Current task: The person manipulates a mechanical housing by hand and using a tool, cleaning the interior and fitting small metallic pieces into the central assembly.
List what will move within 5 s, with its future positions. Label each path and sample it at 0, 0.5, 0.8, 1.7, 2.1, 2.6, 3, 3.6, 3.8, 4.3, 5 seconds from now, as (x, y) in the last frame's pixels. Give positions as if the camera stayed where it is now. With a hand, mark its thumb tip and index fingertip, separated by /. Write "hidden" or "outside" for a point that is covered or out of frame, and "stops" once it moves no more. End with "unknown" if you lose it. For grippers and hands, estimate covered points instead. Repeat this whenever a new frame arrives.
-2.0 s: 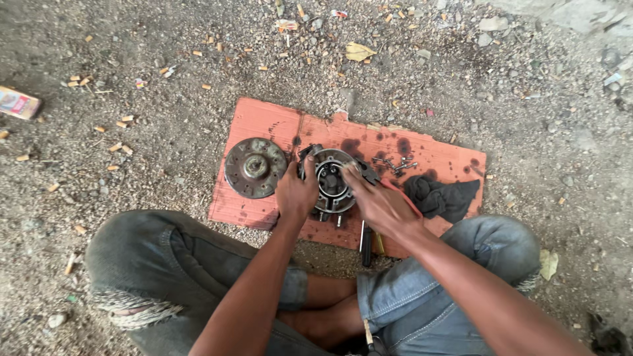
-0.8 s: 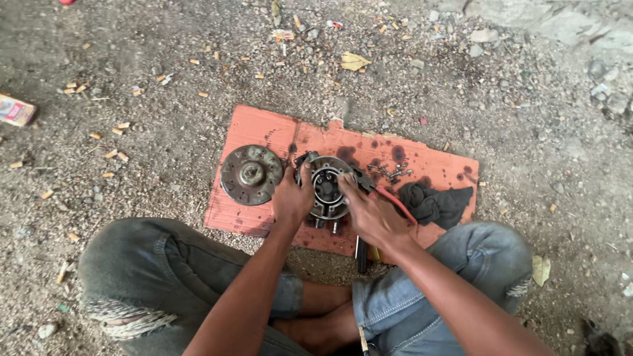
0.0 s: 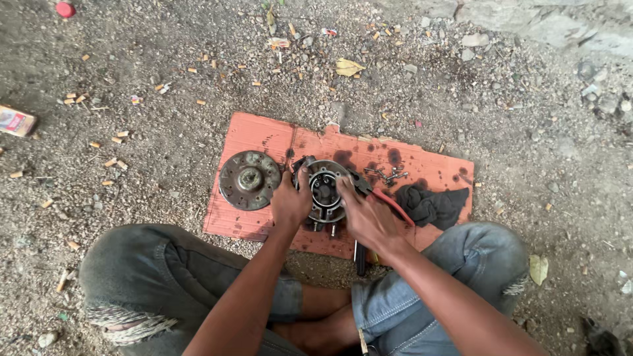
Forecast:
small folded beige sandpaper: (344, 180) (340, 176) (343, 181) (350, 189) (344, 191) (340, 179) (335, 177) (337, 185) (333, 174) (341, 191) (319, 174)
left hand: (304, 170)/(288, 173) (303, 170)/(290, 175) (304, 169)/(290, 176) (301, 178)/(285, 182) (318, 166)/(297, 165) (304, 158)/(300, 162) (303, 158)/(301, 161) (302, 158)/(300, 162) (300, 156)/(299, 160) (299, 156)/(296, 157) (288, 149)/(293, 151)
right hand: (352, 203)/(344, 175) (345, 202)/(339, 179) (351, 206)/(339, 182) (350, 211)/(344, 186) (352, 219)/(348, 196) (346, 209)/(334, 181) (341, 207)/(334, 182) (351, 215)/(336, 185) (337, 205)/(333, 180) (338, 214)/(332, 183) (332, 208)/(313, 177)

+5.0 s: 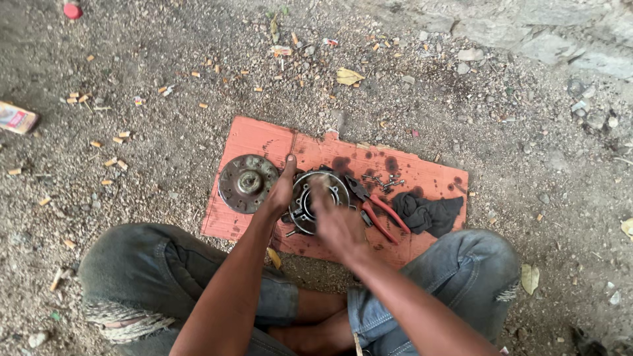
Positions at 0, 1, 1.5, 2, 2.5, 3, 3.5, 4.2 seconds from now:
small folded beige sandpaper: (319, 181) (307, 194) (317, 179) (308, 197) (299, 207) (295, 202) (303, 223) (301, 201)
left hand: (289, 155)/(294, 157) (294, 158)/(296, 166) (297, 158)/(299, 164) (297, 159)/(301, 169) (300, 159)/(302, 167) (295, 155)/(298, 158) (295, 158)/(299, 166) (290, 155)/(300, 164)
right hand: (331, 215)/(313, 184) (348, 220)/(306, 194) (332, 208)/(311, 191) (335, 213)/(308, 201) (328, 225)/(293, 204) (308, 238)/(295, 207) (322, 250)/(293, 219) (315, 241)/(301, 207)

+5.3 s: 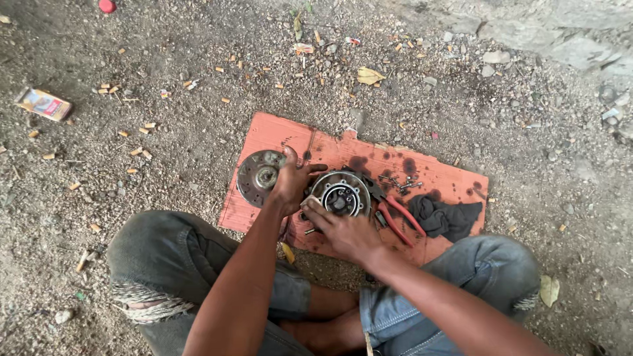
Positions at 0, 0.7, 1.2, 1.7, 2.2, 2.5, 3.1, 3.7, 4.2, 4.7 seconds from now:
small folded beige sandpaper: (310, 202) (315, 202) (316, 181) (310, 205) (311, 192) (311, 191) (356, 169) (323, 207) (331, 189) (339, 174)
left hand: (289, 147)/(326, 167) (291, 152)/(324, 173) (291, 147)/(317, 172) (295, 149)/(326, 169) (289, 150)/(318, 171) (292, 148)/(326, 173) (299, 149)/(309, 157) (304, 150)/(326, 170) (308, 152)/(329, 169) (313, 156)/(331, 173)
right hand: (337, 223)/(306, 203) (360, 212)/(311, 209) (351, 204)/(307, 191) (351, 216)/(302, 204) (352, 205)/(308, 196) (353, 212)/(309, 193) (361, 194)/(358, 164) (360, 241)/(321, 207) (346, 220)/(334, 186) (348, 208)/(337, 177)

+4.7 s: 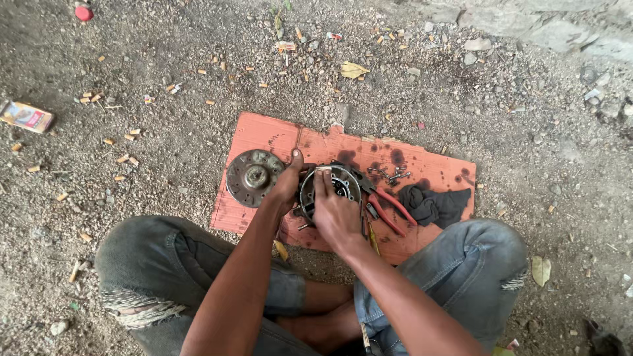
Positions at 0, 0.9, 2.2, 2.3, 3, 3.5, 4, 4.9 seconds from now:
small folded beige sandpaper: (323, 170) (336, 175) (346, 168) (351, 178) (349, 168) (361, 186) (357, 212) (353, 217)
left hand: (295, 154)/(316, 170) (310, 161)/(311, 171) (312, 164)/(313, 171) stops
right hand: (334, 203)/(322, 173) (367, 209)/(339, 179) (374, 203)/(344, 171) (369, 205)/(344, 178) (374, 208)/(353, 179) (361, 214)/(355, 186) (363, 242)/(356, 203) (357, 247)/(349, 213)

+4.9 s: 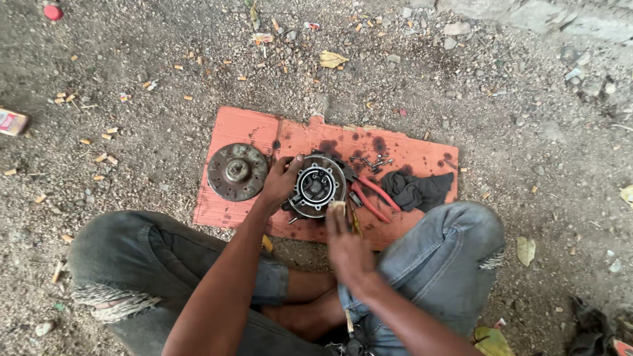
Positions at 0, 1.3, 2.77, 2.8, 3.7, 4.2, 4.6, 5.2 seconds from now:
small folded beige sandpaper: (336, 206) (351, 185) (334, 186) (335, 174) (328, 176) (327, 194) (328, 192) (320, 187)
left hand: (299, 157)/(301, 160) (298, 159)/(303, 166) (282, 150)/(293, 161) (282, 150)/(293, 159) (302, 159)/(287, 154) (313, 183)/(306, 179) (313, 187)/(318, 178) (301, 181)/(287, 171)
right hand: (341, 236)/(332, 201) (373, 214)/(347, 189) (360, 205)/(336, 192) (361, 199)/(340, 186) (340, 187)/(333, 179) (343, 205)/(330, 187) (327, 195)/(328, 190) (319, 186)/(325, 185)

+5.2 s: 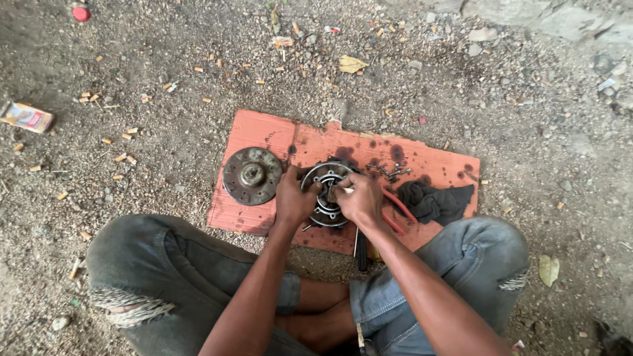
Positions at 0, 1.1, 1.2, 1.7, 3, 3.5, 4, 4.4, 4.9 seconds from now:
right hand: (337, 191)/(343, 190) (337, 190)/(341, 190) (336, 191)/(342, 190) (334, 189)/(340, 189) (337, 191)/(336, 182) (339, 205)/(339, 190) (337, 199)/(338, 198) (337, 205)/(337, 199) (340, 204)/(338, 200)

